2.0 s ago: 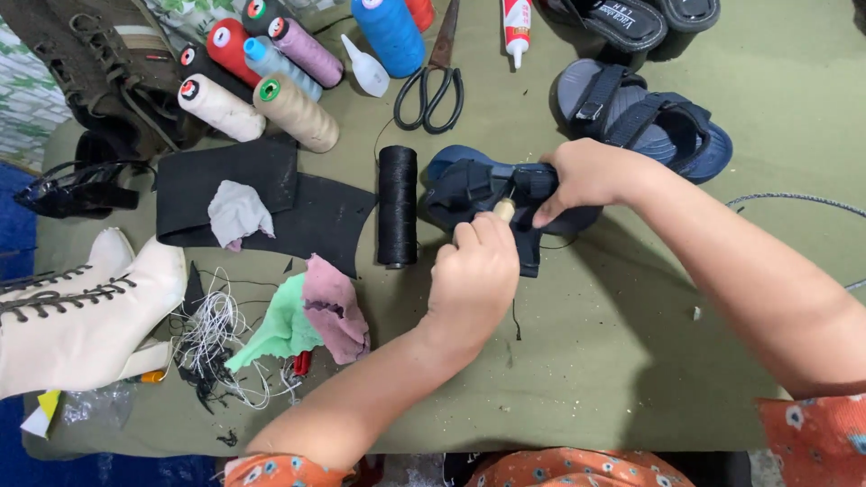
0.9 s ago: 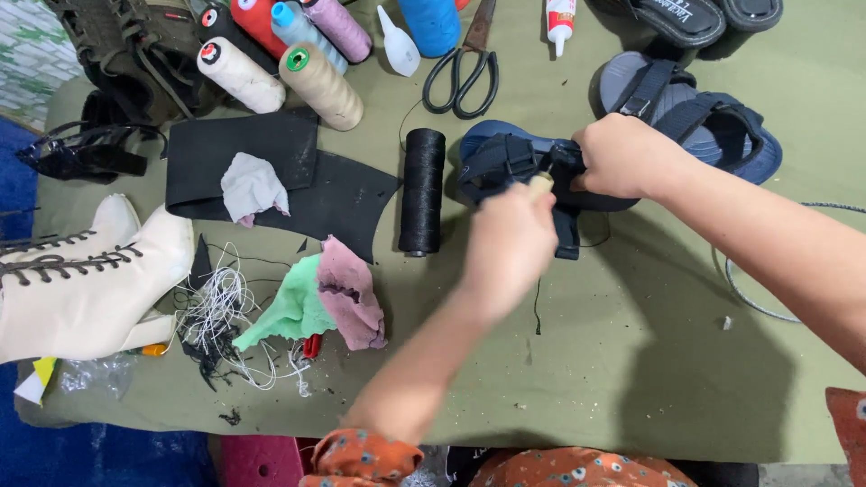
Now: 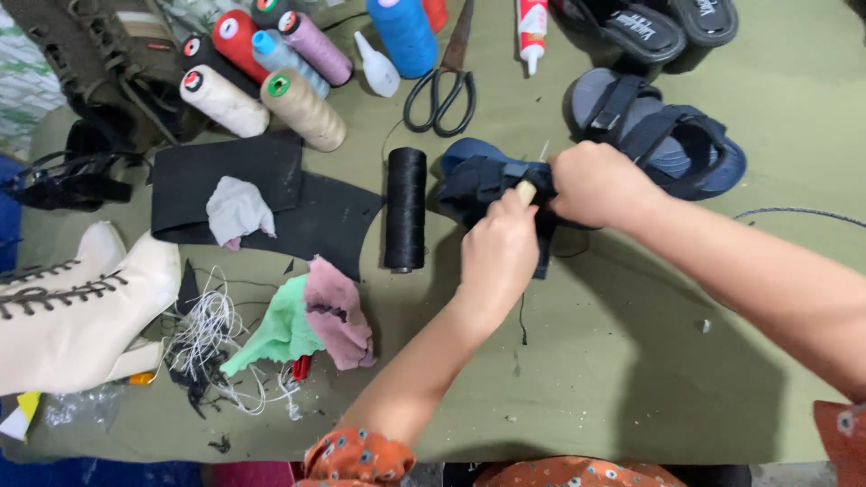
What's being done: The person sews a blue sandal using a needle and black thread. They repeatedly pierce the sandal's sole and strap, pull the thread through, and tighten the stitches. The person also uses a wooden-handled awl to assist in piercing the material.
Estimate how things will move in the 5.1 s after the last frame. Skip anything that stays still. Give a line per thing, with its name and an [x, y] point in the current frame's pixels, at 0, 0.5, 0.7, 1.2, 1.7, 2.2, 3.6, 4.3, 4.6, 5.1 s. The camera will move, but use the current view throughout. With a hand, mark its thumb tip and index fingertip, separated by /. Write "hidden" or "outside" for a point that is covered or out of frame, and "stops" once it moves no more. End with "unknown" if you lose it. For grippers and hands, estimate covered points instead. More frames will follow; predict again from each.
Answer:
navy blue strap sandal: [507, 183] [495, 245] [488, 245] [501, 215] [493, 210] [489, 215] [488, 216] [491, 237] [502, 238] [506, 239]
wooden-handled awl: [524, 193] [466, 270] [482, 279] [506, 232] [502, 239] [504, 252] [503, 259] [471, 271] stops
length of black thread: [522, 314] [522, 314] [522, 314] [522, 314] [522, 314] [522, 314] [522, 314] [522, 314] [522, 314] [590, 214]
left hand: [531, 208]/[512, 200] [478, 278]/[475, 263] [497, 285]/[480, 271] [520, 241]/[504, 242] [514, 246]/[499, 252] [501, 242]/[510, 248] [496, 248]/[515, 262] [476, 277]/[476, 266] [481, 274]/[475, 289] [484, 271]/[468, 288]
right hand: [552, 198]/[570, 188] [553, 260]/[549, 210] [506, 333]/[541, 251] [563, 230]/[558, 213] [553, 217]/[547, 205] [553, 218]/[544, 203] [548, 217]/[545, 206] [605, 220]/[571, 184] [555, 224]/[527, 172] [648, 197]/[650, 216]

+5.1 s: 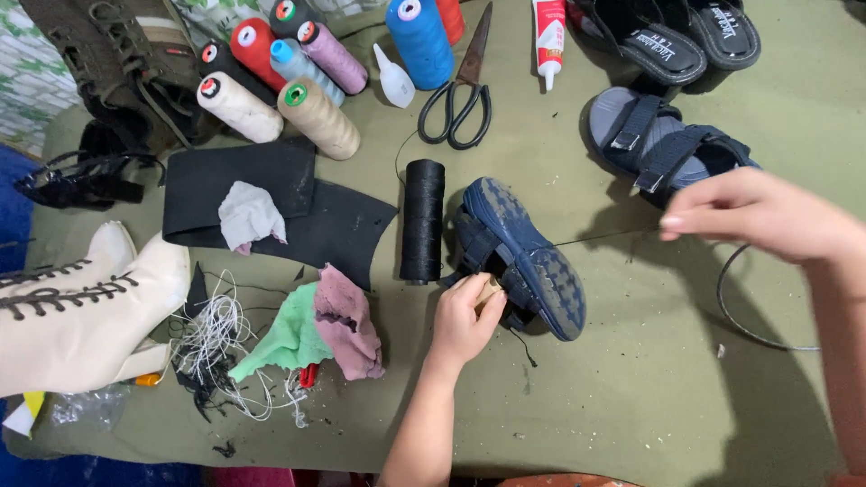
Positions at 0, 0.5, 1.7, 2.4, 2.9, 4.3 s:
length of black thread: [606, 237] [589, 213] [587, 243] [612, 212] [599, 215] [533, 253]
right hand: [667, 223]/[668, 242] [718, 155]/[720, 180] [635, 234]/[645, 251] [740, 145]/[727, 164] [760, 123]/[743, 142] [542, 264]/[539, 263]

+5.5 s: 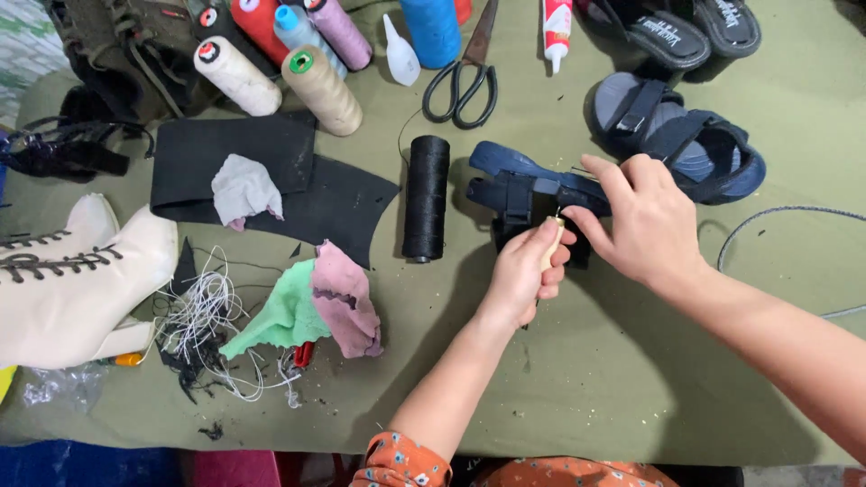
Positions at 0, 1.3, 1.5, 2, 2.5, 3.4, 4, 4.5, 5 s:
navy blue strap sandal: [544, 189] [534, 211] [532, 212] [525, 210] [518, 212] [543, 165] [538, 167] stops
wooden-handled awl: [552, 239] [555, 257] [551, 256] [548, 260] [542, 262] [551, 207] [549, 213] stops
length of black thread: [582, 170] hidden hidden hidden hidden [560, 151] stops
left hand: [554, 222]/[570, 241] [546, 247]/[564, 265] [557, 257]/[559, 278] [535, 251]/[556, 268] [530, 256]/[544, 273] [561, 204]/[560, 224] [562, 220]/[546, 233] [555, 218]/[545, 228] [554, 217]/[551, 233]
right hand: [575, 211]/[588, 164] [586, 220]/[600, 202] [586, 222]/[598, 204] [577, 223]/[590, 202] [564, 225]/[577, 203] [582, 178]/[607, 168] [579, 180]/[602, 169] [571, 180]/[595, 169] [570, 182]/[594, 169]

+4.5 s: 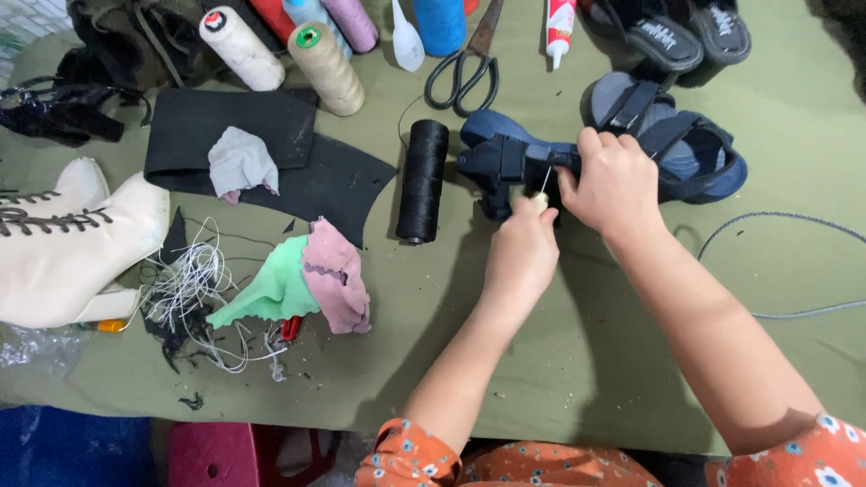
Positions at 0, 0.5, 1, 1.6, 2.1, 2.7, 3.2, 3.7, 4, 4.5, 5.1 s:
wooden-handled awl: [539, 203] [542, 205] [546, 210] [546, 192] [549, 219] [553, 252] [548, 257] [544, 261] [553, 198] [550, 207] [548, 212]
left hand: [549, 206]/[539, 216] [548, 204]/[545, 220] [540, 197]/[560, 213] [551, 207]/[536, 172] [548, 198]/[542, 162] [553, 184]/[575, 178] [549, 195]/[540, 154] [554, 196]/[553, 165] [562, 204]/[549, 194] [558, 211]/[548, 195] [556, 209]/[550, 199]
right hand: [567, 170]/[591, 160] [566, 172]/[589, 160] [568, 171]/[587, 152] [566, 175]/[576, 153] [568, 171]/[577, 146] [567, 169]/[575, 145] [563, 164]/[573, 141] [566, 168]/[572, 145] [571, 159]/[575, 131] stops

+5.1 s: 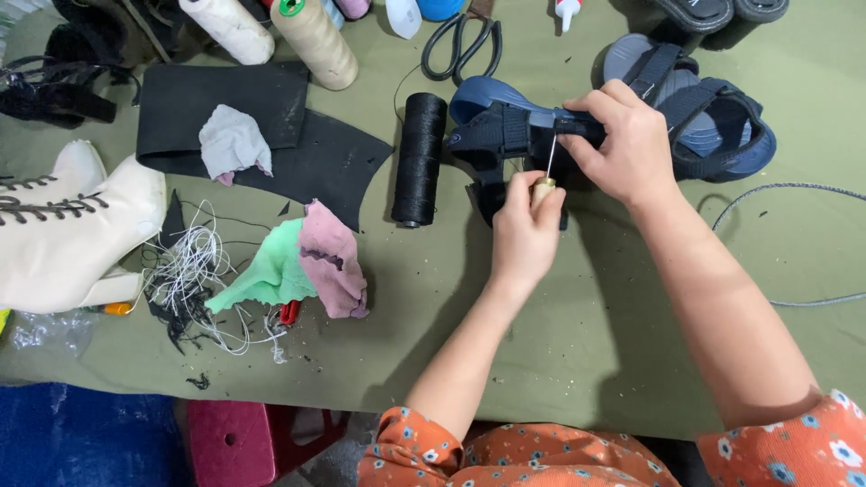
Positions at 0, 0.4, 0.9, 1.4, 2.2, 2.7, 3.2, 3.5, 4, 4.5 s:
navy blue strap sandal: [530, 131] [526, 125] [534, 117] [538, 162] [595, 129] [598, 119] [598, 122] [604, 119] [604, 126] [605, 127]
wooden-handled awl: [543, 193] [542, 197] [537, 199] [516, 309] [531, 376] stops
length of black thread: [558, 115] [558, 115] [558, 115] [558, 115] [548, 156] [558, 155] [566, 151] stops
left hand: [552, 190]/[546, 179] [557, 197]/[558, 189] [548, 199]/[540, 188] [521, 315]/[519, 296] [534, 150]/[531, 137] [538, 163]/[532, 159] [555, 149]/[554, 152] [573, 153]/[573, 152] [569, 161]/[573, 162] [566, 160]/[571, 162]
right hand: [565, 137]/[570, 107] [568, 130]/[575, 101] [575, 123]/[581, 90] [573, 171]/[577, 146] [575, 172]/[575, 162] [590, 155]/[587, 151] stops

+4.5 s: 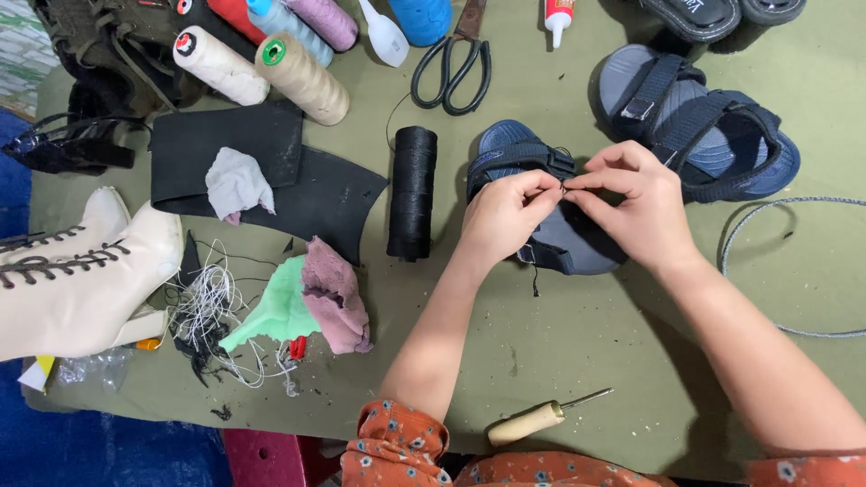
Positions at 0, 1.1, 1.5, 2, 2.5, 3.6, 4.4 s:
navy blue strap sandal: [552, 216] [559, 222] [561, 222] [562, 232] [562, 232] [499, 225] [542, 234]
length of black thread: [563, 188] [564, 197] [566, 199] [573, 181] hidden [533, 208] [590, 205]
left hand: [553, 198]/[560, 198] [554, 200]/[561, 201] [555, 199]/[562, 202] [548, 194]/[551, 202] [562, 209]/[568, 196] [442, 216]/[461, 231] [522, 231]/[497, 199]
right hand: [575, 190]/[574, 182] [568, 195]/[568, 188] [573, 206]/[580, 197] [590, 178]/[596, 170] [537, 211]/[542, 210] [548, 235]/[545, 245] [696, 200]/[701, 222]

